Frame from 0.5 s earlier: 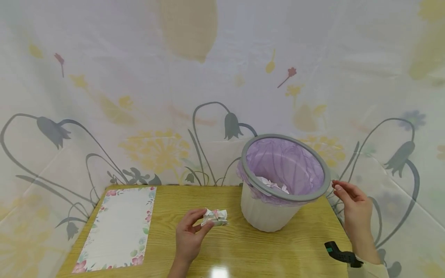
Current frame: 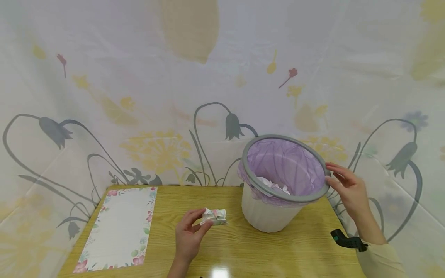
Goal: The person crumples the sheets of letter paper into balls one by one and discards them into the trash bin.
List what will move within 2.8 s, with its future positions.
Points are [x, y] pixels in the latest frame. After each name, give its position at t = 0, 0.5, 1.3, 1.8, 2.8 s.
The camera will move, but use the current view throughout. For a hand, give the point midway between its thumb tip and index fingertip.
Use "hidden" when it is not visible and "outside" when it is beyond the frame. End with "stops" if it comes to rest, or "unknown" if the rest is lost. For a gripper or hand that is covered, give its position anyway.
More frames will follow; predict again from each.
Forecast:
floral letter paper: [214, 216] [220, 203] [243, 169] [271, 158] hidden
left hand: [212, 215] [217, 201] [243, 167] [273, 154] unknown

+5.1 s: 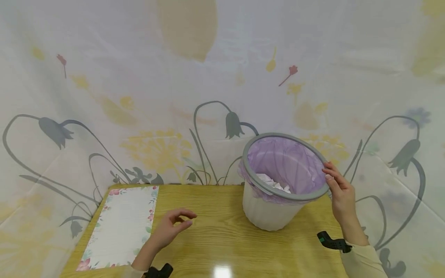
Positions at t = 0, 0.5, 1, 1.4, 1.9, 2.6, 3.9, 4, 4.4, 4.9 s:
floral letter paper: [122, 225] [122, 225] [122, 226] [122, 226] [133, 227] [163, 229] [205, 228] stops
left hand: [197, 216] [152, 229] [147, 241] [147, 243] [153, 247] [168, 255] [196, 252] [196, 250] [195, 243] [195, 235]
right hand: [324, 172] [325, 171] [327, 170] [334, 175] [312, 211] [264, 237] [242, 232] stops

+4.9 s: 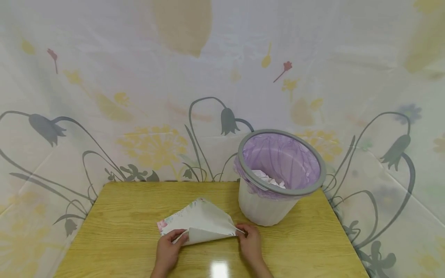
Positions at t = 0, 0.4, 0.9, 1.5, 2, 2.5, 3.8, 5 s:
floral letter paper: [200, 222] [198, 219] [197, 211] [202, 204] [199, 204] [198, 210] [221, 233] [217, 226]
left hand: [191, 231] [190, 221] [196, 213] [207, 209] [202, 209] [197, 212] [213, 225] [216, 220]
right hand: [237, 228] [234, 226] [231, 228] [233, 229] [228, 231] [229, 229] [226, 219] [224, 216]

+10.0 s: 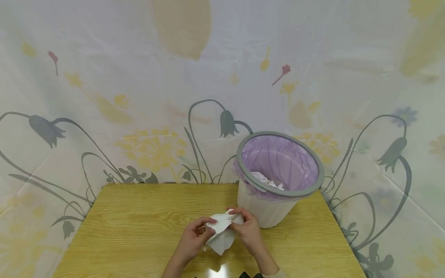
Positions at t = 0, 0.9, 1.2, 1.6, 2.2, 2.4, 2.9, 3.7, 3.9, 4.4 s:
left hand: [218, 223] [217, 215] [219, 219] [218, 219] [209, 219] [212, 222] [218, 220] [225, 221] [227, 224] [232, 235]
right hand: [229, 218] [227, 219] [226, 219] [225, 218] [230, 217] [229, 224] [221, 224] [228, 216] [229, 214] [231, 211]

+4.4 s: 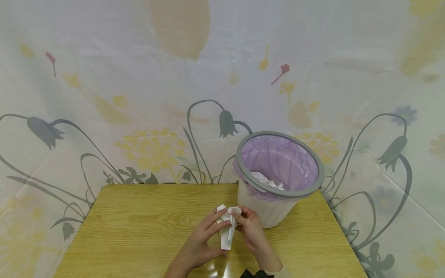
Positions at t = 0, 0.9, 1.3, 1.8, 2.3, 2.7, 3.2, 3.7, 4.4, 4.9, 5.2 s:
floral letter paper: [227, 225] [219, 219] [219, 220] [219, 219] [217, 223] [216, 227] [216, 226] [215, 224] [217, 227] stops
left hand: [232, 236] [224, 219] [225, 218] [221, 216] [217, 215] [216, 217] [219, 217] [218, 215] [212, 223] [214, 229] [216, 228]
right hand: [231, 211] [226, 213] [225, 213] [227, 213] [229, 222] [225, 228] [224, 226] [221, 224] [229, 223] [228, 223] [227, 220]

